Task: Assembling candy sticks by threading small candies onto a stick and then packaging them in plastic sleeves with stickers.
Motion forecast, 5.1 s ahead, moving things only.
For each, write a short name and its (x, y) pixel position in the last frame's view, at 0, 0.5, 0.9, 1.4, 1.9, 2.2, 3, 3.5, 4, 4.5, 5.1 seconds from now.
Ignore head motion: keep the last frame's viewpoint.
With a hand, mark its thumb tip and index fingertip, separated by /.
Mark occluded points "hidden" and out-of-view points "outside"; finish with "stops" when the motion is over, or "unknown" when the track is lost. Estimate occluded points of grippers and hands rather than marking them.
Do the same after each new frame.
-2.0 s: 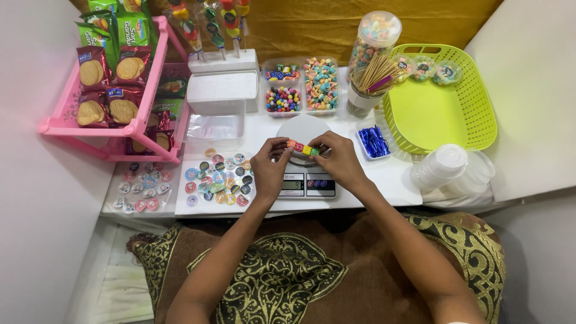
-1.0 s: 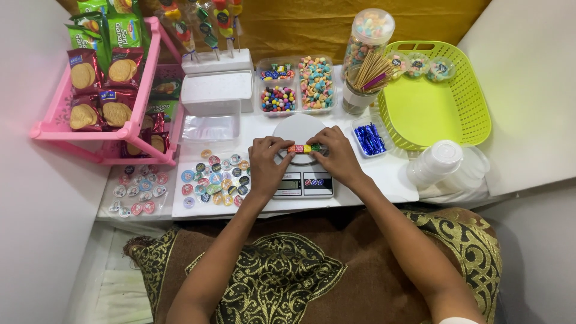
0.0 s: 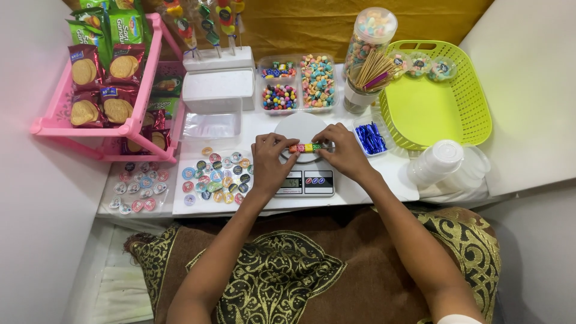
left hand: (298, 152)/(297, 141) (298, 152)/(297, 142) (299, 151)/(298, 142) (297, 152)/(294, 138) (297, 151)/(296, 141) (297, 151)/(297, 142) (297, 151)/(297, 142) (298, 152)/(296, 141) (287, 146)/(289, 136) (281, 138)/(284, 140) (269, 130)/(276, 136)
right hand: (317, 151)/(314, 141) (316, 152)/(312, 140) (313, 152)/(311, 142) (320, 150)/(318, 140) (320, 152)/(319, 143) (321, 152)/(320, 143) (314, 152)/(312, 142) (312, 153)/(311, 142) (327, 138)/(325, 131) (336, 147)/(335, 140) (334, 147)/(332, 144)

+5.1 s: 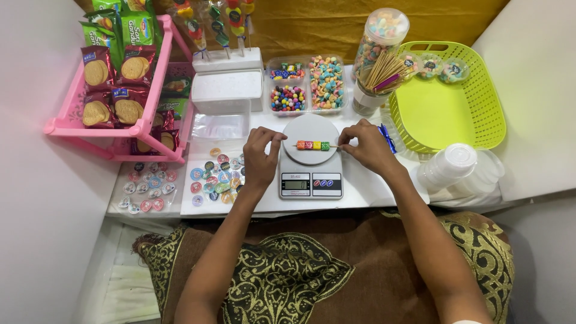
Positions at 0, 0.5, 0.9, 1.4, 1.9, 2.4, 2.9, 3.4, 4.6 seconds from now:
clear plastic sleeve: hidden hidden hidden (233, 122) (226, 109) (223, 107) (258, 125) (308, 139) (308, 139)
left hand: (277, 131)/(285, 138) (226, 124)/(223, 115) (234, 132)/(222, 120) (221, 121)/(219, 123) (217, 116)/(218, 112) (214, 116)/(216, 117) (264, 125)/(261, 119) (308, 152)/(301, 144) (297, 138)/(290, 117)
right hand: (342, 149)/(340, 147) (342, 143)/(340, 140) (339, 138)/(337, 136) (334, 139)/(333, 137) (335, 136)/(332, 134) (332, 136)/(331, 133) (327, 136)/(325, 129) (322, 139)/(323, 139) (326, 134)/(330, 139)

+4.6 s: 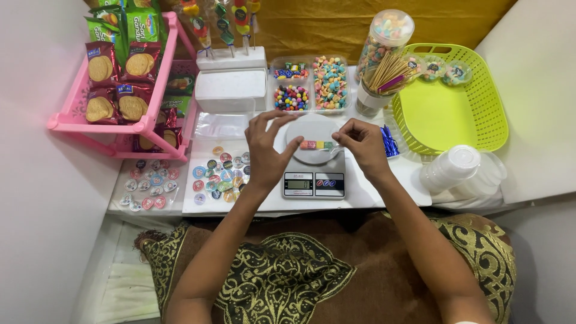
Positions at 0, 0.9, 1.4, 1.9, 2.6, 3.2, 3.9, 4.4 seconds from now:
left hand: (303, 137)/(296, 116) (315, 144)/(311, 145) (312, 142)/(308, 145) (319, 154)/(313, 147) (299, 138)/(301, 125) (283, 125)/(269, 100) (291, 133)/(283, 105) (316, 165)/(313, 125)
right hand: (331, 134)/(335, 139) (331, 138)/(332, 140) (316, 160)/(312, 142) (312, 159)/(306, 151) (320, 153)/(319, 133) (352, 163)/(321, 131) (338, 146)/(325, 126) (327, 153)/(319, 130)

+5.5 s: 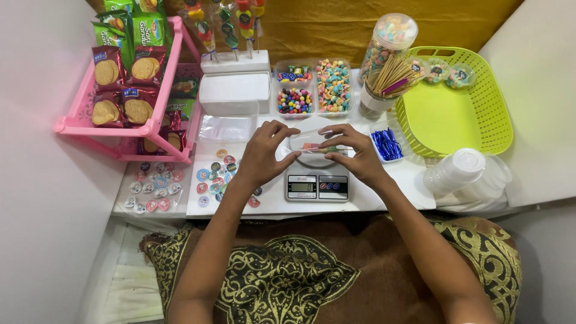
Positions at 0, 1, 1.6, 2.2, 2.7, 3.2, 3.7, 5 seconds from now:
clear plastic sleeve: (312, 145) (280, 142) (280, 142) (286, 143) (311, 147) (316, 145) stops
left hand: (298, 152)/(299, 132) (272, 155)/(274, 130) (269, 157)/(271, 130) (273, 157)/(274, 131) (294, 159)/(296, 134) (309, 159)/(305, 128) (300, 159)/(301, 138) (307, 153)/(310, 138)
right hand: (323, 155)/(319, 148) (345, 155)/(344, 147) (348, 151)/(347, 149) (348, 145)/(348, 144) (341, 148)/(341, 146) (341, 147)/(341, 144) (344, 147)/(341, 145) (347, 142)/(344, 137)

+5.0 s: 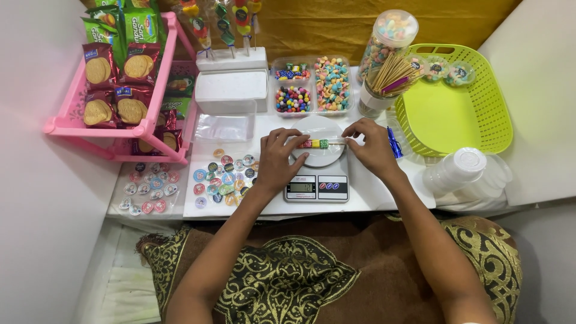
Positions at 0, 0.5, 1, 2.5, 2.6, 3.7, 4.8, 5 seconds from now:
left hand: (306, 152)/(309, 137) (303, 149)/(305, 136) (296, 144)/(295, 132) (304, 150)/(307, 136) (304, 151)/(306, 135) (300, 149)/(300, 140) (302, 149)/(302, 140) (308, 152)/(307, 140)
right hand: (346, 140)/(344, 136) (321, 176)/(325, 170) (321, 183)/(322, 178) (344, 147)/(343, 145) stops

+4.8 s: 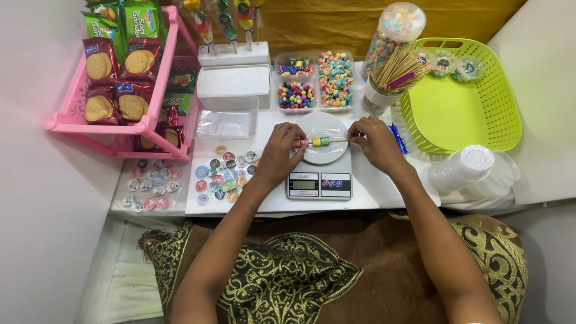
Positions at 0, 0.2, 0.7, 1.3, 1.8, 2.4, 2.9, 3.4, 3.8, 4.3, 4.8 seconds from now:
left hand: (305, 145)/(305, 137) (311, 149)/(310, 136) (310, 146)/(310, 138) (316, 149)/(315, 140) (315, 146)/(313, 140) (293, 141)/(300, 118) (284, 135)/(289, 120) (291, 137)/(294, 124) (297, 140)/(297, 123) (298, 141)/(299, 125) (313, 149)/(319, 133)
right hand: (351, 140)/(351, 140) (347, 142)/(347, 142) (347, 142)/(347, 142) (341, 144)/(342, 145) (343, 144)/(344, 144) (355, 139)/(355, 139) (360, 135)/(360, 135) (354, 136)/(354, 136) (351, 136)/(351, 136) (350, 137)/(349, 137) (341, 130)/(341, 124)

